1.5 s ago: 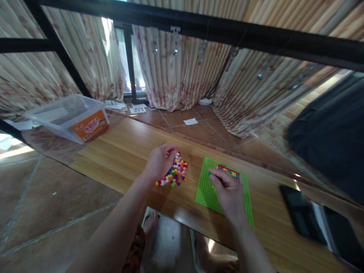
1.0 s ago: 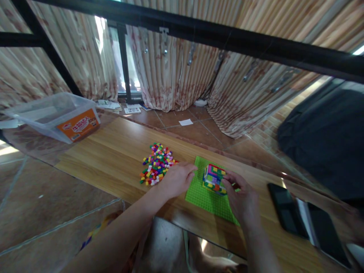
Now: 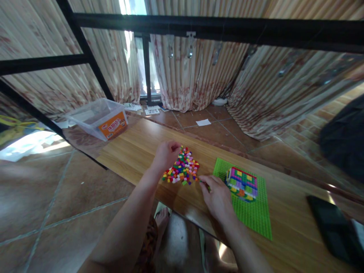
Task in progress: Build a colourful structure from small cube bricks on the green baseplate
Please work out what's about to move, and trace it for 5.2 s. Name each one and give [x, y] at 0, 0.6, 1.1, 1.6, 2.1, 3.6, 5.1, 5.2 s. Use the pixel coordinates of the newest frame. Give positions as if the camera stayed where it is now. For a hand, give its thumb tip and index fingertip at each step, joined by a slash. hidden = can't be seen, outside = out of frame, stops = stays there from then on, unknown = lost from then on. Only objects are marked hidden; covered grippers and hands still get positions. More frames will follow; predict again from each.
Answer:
small purple brick: hidden hidden hidden hidden [235, 176] [241, 184] hidden hidden
left hand: [179, 149]/[182, 150] [182, 159]/[185, 162] [186, 160]/[189, 162] [187, 160]/[190, 161] [192, 162]/[195, 165] [226, 189]/[228, 184] [188, 159]/[191, 161] [184, 157]/[187, 160]
right hand: [202, 183]/[197, 180] [196, 180]/[194, 177] [198, 177]/[194, 176] [196, 179]/[192, 177] [238, 175]/[235, 173] [244, 181]/[245, 183] [200, 173]/[194, 171] [198, 171]/[193, 170]

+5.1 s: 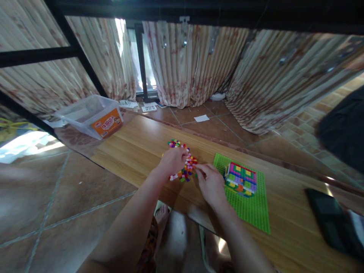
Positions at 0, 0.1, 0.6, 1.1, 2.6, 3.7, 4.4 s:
left hand: [185, 156]/[189, 157] [182, 154]/[185, 157] [175, 151]/[179, 153] [181, 153]/[184, 156] [186, 153]/[191, 154] [187, 151]/[189, 155] [177, 148]/[182, 151]
right hand: [198, 170]/[192, 168] [196, 168]/[191, 166] [194, 168]/[190, 167] [239, 174]/[236, 172] [246, 179]/[234, 166] [243, 177]/[248, 171] [192, 172]/[190, 170]

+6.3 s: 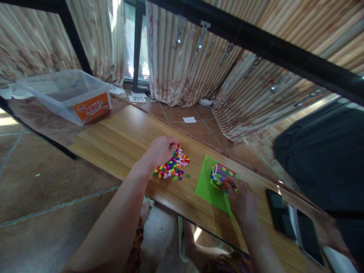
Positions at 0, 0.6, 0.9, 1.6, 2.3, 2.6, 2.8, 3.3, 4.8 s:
left hand: [176, 146]/[178, 149] [175, 146]/[177, 150] [176, 146]/[177, 151] [176, 147]/[178, 149] [174, 145]/[176, 149] [173, 145]/[176, 148] [174, 145]/[176, 148] [174, 145]/[175, 150] [198, 176]/[192, 181]
right hand: [227, 181]/[225, 179] [228, 183]/[227, 179] [232, 180]/[234, 178] [229, 179]/[232, 176] [186, 175]/[183, 173] [184, 174]/[181, 171] [189, 175]/[181, 171] [182, 169]/[178, 167] [194, 178]/[194, 172]

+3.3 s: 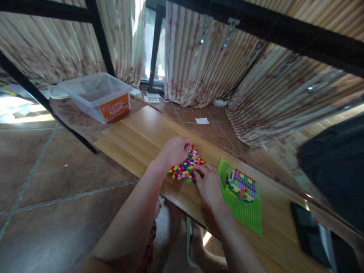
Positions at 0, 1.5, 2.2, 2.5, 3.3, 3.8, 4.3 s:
left hand: [190, 147]/[190, 151] [214, 180]/[207, 185] [208, 168]/[209, 173] [208, 167]/[208, 171] [206, 166]/[206, 170] [207, 168]/[208, 172] [218, 178]/[219, 179]
right hand: [196, 171]/[192, 169] [211, 182]/[210, 175] [255, 192]/[252, 190] [248, 188]/[246, 188] [253, 192]/[250, 187] [248, 186]/[249, 181] [262, 188]/[261, 182]

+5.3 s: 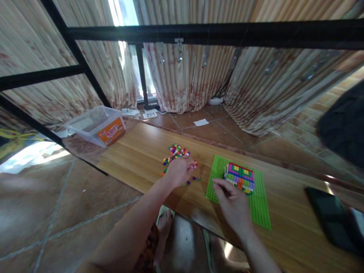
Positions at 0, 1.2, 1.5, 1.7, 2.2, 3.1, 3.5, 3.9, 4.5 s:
small pink brick: hidden hidden hidden hidden hidden [231, 181] [231, 181] [243, 184] [228, 178]
left hand: [194, 169]/[197, 170] [198, 169]/[198, 171] [199, 171]/[199, 172] [200, 172]/[200, 173] [204, 175]/[205, 176] [233, 185]/[231, 175] [234, 187]/[234, 178] [220, 175]/[224, 176] [224, 178]/[229, 179]
right hand: [215, 185]/[211, 182] [231, 179]/[230, 178] [231, 177]/[231, 179] [231, 178]/[230, 179] [230, 178]/[229, 179] [232, 188]/[229, 180] [234, 191]/[229, 186] [244, 185]/[242, 183] [234, 180]/[229, 180]

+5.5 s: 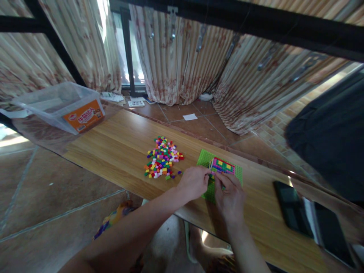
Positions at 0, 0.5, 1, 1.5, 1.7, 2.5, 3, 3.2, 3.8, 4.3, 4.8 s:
left hand: [208, 176]/[213, 175] [207, 178]/[213, 176] [196, 164]/[201, 160] [164, 140]/[168, 136] [164, 140]/[168, 138] [171, 149]/[175, 149] [200, 175]/[206, 175] [203, 177]/[209, 172] [206, 179]/[213, 178] [207, 180]/[214, 176] [207, 181]/[211, 180]
right hand: [217, 178]/[212, 174] [218, 179]/[214, 175] [222, 175]/[219, 170] [182, 166]/[178, 163] [176, 163]/[173, 160] [180, 165]/[175, 162] [219, 177]/[218, 175] [222, 178]/[221, 175] [214, 176]/[211, 175] stops

